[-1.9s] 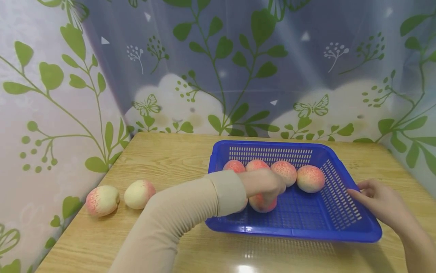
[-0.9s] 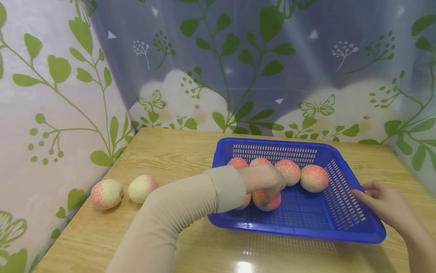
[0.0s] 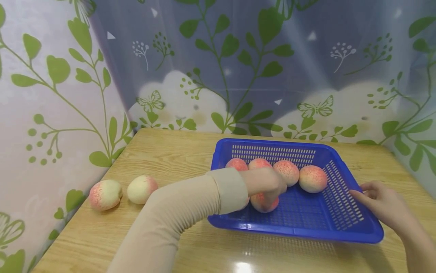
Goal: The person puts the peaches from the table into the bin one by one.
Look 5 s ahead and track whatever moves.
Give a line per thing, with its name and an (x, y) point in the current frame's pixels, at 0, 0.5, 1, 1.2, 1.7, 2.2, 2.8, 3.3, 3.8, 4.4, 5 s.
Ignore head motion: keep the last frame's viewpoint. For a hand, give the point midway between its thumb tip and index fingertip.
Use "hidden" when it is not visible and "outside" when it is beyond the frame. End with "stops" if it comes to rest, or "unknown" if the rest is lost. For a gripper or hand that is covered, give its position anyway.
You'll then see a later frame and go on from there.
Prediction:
pink and cream peach: (142, 190) (142, 190) (142, 190) (142, 190) (142, 190) (142, 190) (142, 190) (143, 191) (146, 194) (157, 181) (169, 172)
left hand: (263, 196) (265, 196) (264, 197) (264, 198) (267, 184) (225, 152) (163, 164) (151, 185) (160, 189) (167, 174) (175, 167)

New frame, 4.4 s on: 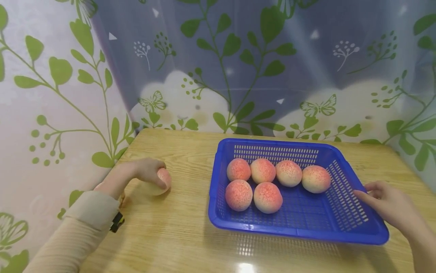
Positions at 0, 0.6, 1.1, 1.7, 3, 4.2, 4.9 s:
pink and cream peach: (159, 181) (171, 173) (178, 176) (180, 178) (179, 176) (283, 148) (308, 188)
left hand: (169, 175) (177, 167) (183, 171) (186, 173) (187, 170) (284, 148) (314, 184)

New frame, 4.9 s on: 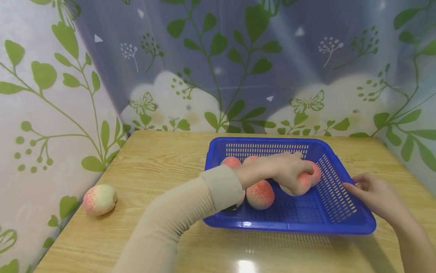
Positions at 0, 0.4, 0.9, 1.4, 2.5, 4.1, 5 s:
pink and cream peach: (296, 183) (294, 195) (290, 200) (287, 198) (282, 196) (288, 196) (288, 196)
pink and cream peach: (100, 200) (100, 200) (100, 200) (100, 200) (100, 200) (101, 200) (125, 175)
left hand: (303, 179) (298, 194) (294, 199) (293, 195) (286, 178) (113, 184) (137, 170)

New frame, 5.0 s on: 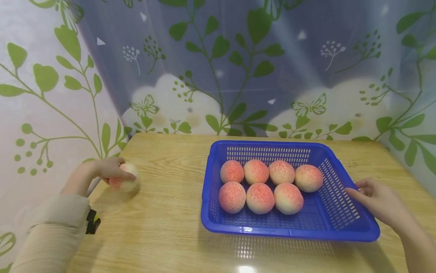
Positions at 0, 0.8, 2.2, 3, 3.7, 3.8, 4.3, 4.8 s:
pink and cream peach: (125, 178) (176, 137) (303, 168) (325, 206) (321, 207) stops
left hand: (137, 173) (185, 136) (302, 167) (328, 202) (328, 206) (327, 206) (336, 208) (336, 208)

